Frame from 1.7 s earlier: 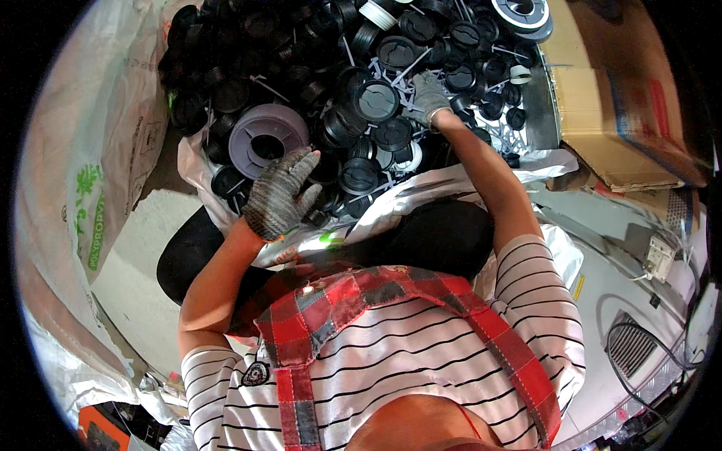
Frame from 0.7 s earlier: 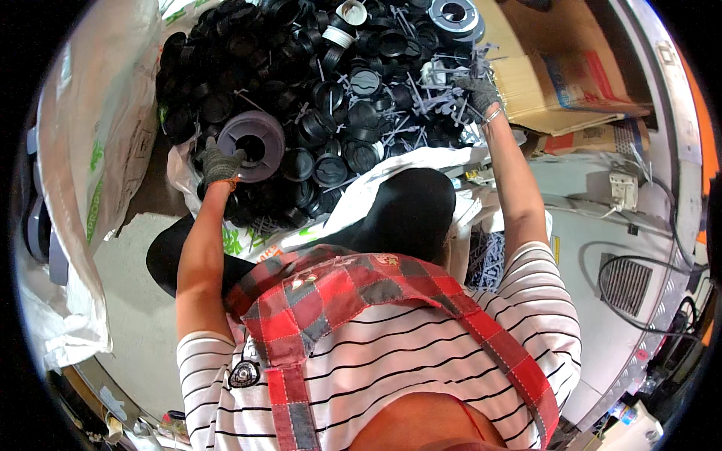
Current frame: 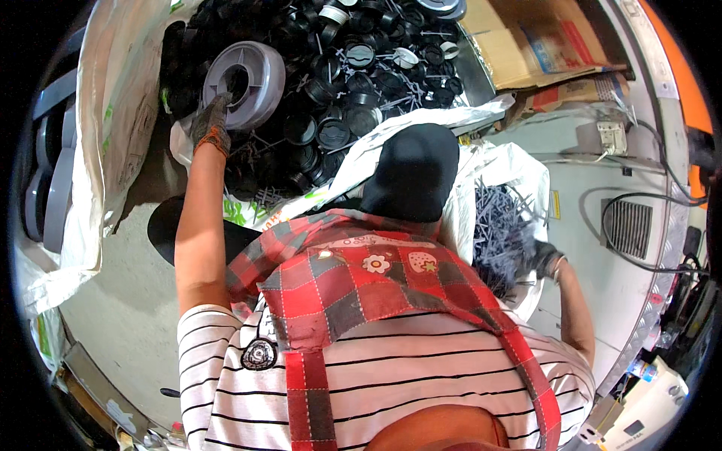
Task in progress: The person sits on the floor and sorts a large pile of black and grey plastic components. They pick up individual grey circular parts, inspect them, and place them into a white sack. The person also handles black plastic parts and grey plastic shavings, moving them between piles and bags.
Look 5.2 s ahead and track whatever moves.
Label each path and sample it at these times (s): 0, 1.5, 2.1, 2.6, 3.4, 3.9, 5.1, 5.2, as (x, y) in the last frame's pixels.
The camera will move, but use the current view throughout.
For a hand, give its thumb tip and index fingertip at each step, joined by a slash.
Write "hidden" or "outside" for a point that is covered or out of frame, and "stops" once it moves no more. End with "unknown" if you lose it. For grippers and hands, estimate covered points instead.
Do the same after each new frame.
large grey plastic ring: (244, 86) (247, 82) (263, 85) (252, 88) (254, 77) (240, 67) (181, 141) (182, 141)
bunch of grey plastic sprues: hidden (354, 91) (368, 87) (397, 97) (443, 56) (468, 67) hidden hidden
left hand: (224, 97)/(209, 108) (226, 99)/(224, 101) (239, 101)/(232, 103) (228, 107)/(227, 106) (235, 87)/(226, 93) (216, 74)/(216, 83) (157, 128)/(168, 116) (158, 129)/(168, 116)
right hand: (528, 247)/(529, 237) (370, 85)/(380, 70) (386, 88)/(381, 69) (404, 80)/(401, 78) (437, 60)/(444, 43) (468, 77)/(470, 64) (317, 133)/(303, 104) (325, 110)/(315, 86)

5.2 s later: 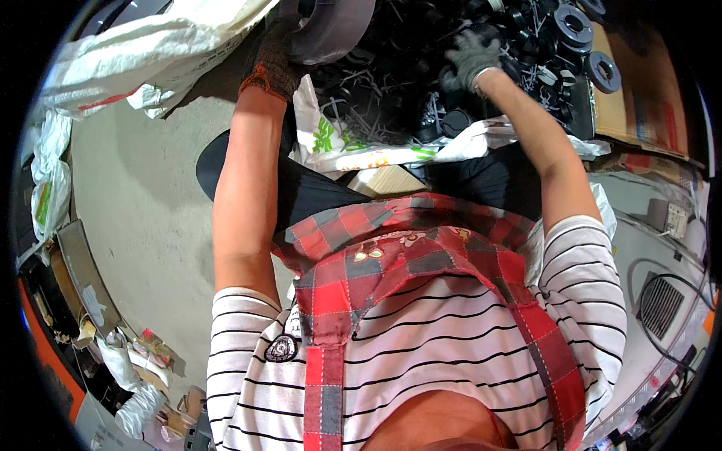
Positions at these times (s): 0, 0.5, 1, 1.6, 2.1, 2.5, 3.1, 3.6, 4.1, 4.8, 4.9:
large grey plastic ring: (329, 25) (340, 26) (353, 19) (341, 25) (342, 10) (349, 21) (341, 32) (350, 32) (344, 26) stops
bunch of grey plastic sprues: hidden hidden (346, 102) (437, 71) (569, 110) hidden hidden hidden hidden hidden hidden
bunch of grey plastic sprues: hidden hidden hidden hidden hidden hidden hidden (444, 106) (456, 92) (476, 68) (544, 95)
left hand: (300, 3)/(308, 1) (295, 13)/(305, 10) (291, 26)/(299, 22) (305, 16)/(310, 16) (312, 6)/(324, 4) (319, 3)/outside (307, 19)/(308, 13) (310, 13)/(316, 9) (312, 24)/(309, 13) (323, 20)/(321, 13) (324, 18)/(322, 9)
right hand: (458, 78)/(454, 52) (360, 138)/(345, 133) (352, 133)/(349, 109) (447, 86)/(437, 71) (577, 128)/(574, 105) (594, 243)/(606, 230) (433, 129)/(423, 98) (479, 80)/(479, 70) (388, 133)/(387, 118) (471, 70)/(465, 60) (529, 106)/(532, 90)

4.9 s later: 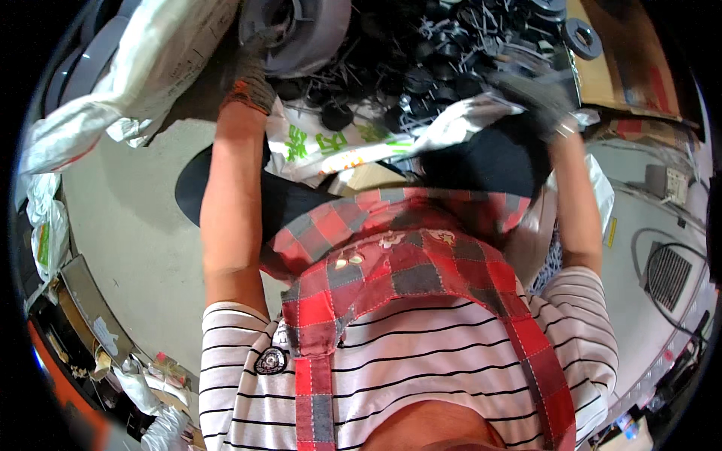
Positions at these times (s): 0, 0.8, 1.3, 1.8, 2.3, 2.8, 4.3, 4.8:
large grey plastic ring: (296, 30) (305, 41) (315, 58) (329, 48) (288, 46) (362, 166) (389, 191) (392, 194)
large grey plastic ring: hidden hidden hidden (486, 162) (406, 77) (352, 113) stops
bunch of grey plastic sprues: hidden hidden hidden hidden hidden (432, 37) (442, 53) (450, 28)
left hand: (272, 27)/(271, 18) (275, 42)/(275, 34) (290, 50)/(287, 43) (308, 42)/(304, 34) (273, 53)/(269, 54) (345, 154)/(346, 148) (393, 201)/(414, 183) (392, 214)/(413, 183)
right hand: (503, 82)/(504, 64) (421, 165)/(413, 155) (414, 160)/(408, 148) (498, 151)/(493, 131) (429, 70)/(445, 58) (415, 76)/(419, 53) (387, 79)/(384, 72) (465, 45)/(468, 43)

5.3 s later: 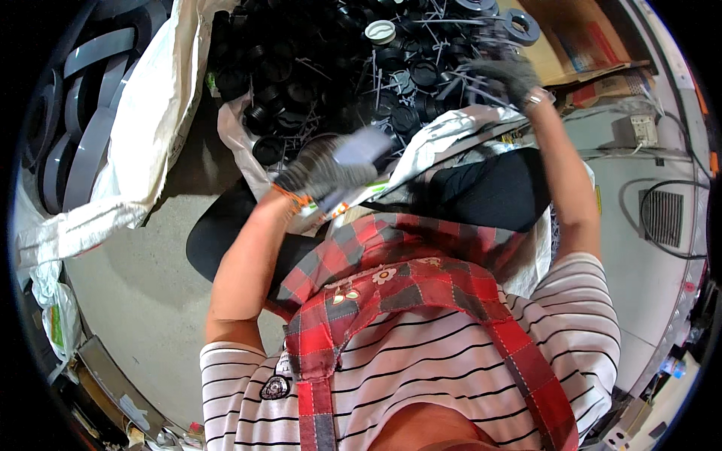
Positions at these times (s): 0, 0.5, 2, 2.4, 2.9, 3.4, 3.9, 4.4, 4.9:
large grey plastic ring: (352, 163) (261, 117) (239, 111) (238, 101) (239, 104) (235, 108) (236, 107) (252, 103) (254, 96)
bunch of grey plastic sprues: hidden hidden (365, 105) (358, 106) (365, 98) (372, 90) (378, 83) (426, 70) (591, 144)
left hand: (379, 174)/(374, 144) (263, 96)/(256, 108) (211, 102)/(217, 102) (208, 94)/(215, 92) (191, 103)/(203, 98) (195, 105)/(206, 104) (202, 97)/(209, 95) (237, 69)/(241, 88) (249, 63)/(254, 75)
right hand: (493, 76)/(478, 61) (581, 222)/(592, 207) (362, 126)/(359, 124) (356, 116)/(354, 98) (277, 136)/(285, 112) (294, 139)/(293, 133) (373, 103)/(382, 75) (421, 64)/(438, 62) (595, 134)/(597, 122)

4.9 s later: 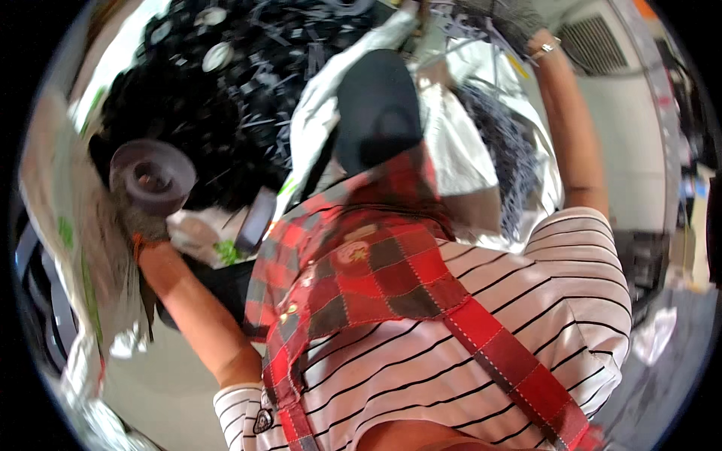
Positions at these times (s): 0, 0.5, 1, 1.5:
large grey plastic ring: (152, 177) (166, 173) (271, 163) (271, 163)
white sack of grey sprues: (487, 147) (487, 147) (451, 154) (513, 148)
left hand: (129, 157)/(143, 160) (173, 143)/(151, 162) (458, 144)/(431, 101) (425, 120)/(417, 112)
right hand: (469, 13)/(469, 1) (551, 121)/(549, 122) (518, 187)/(517, 191) (608, 150)/(611, 155)

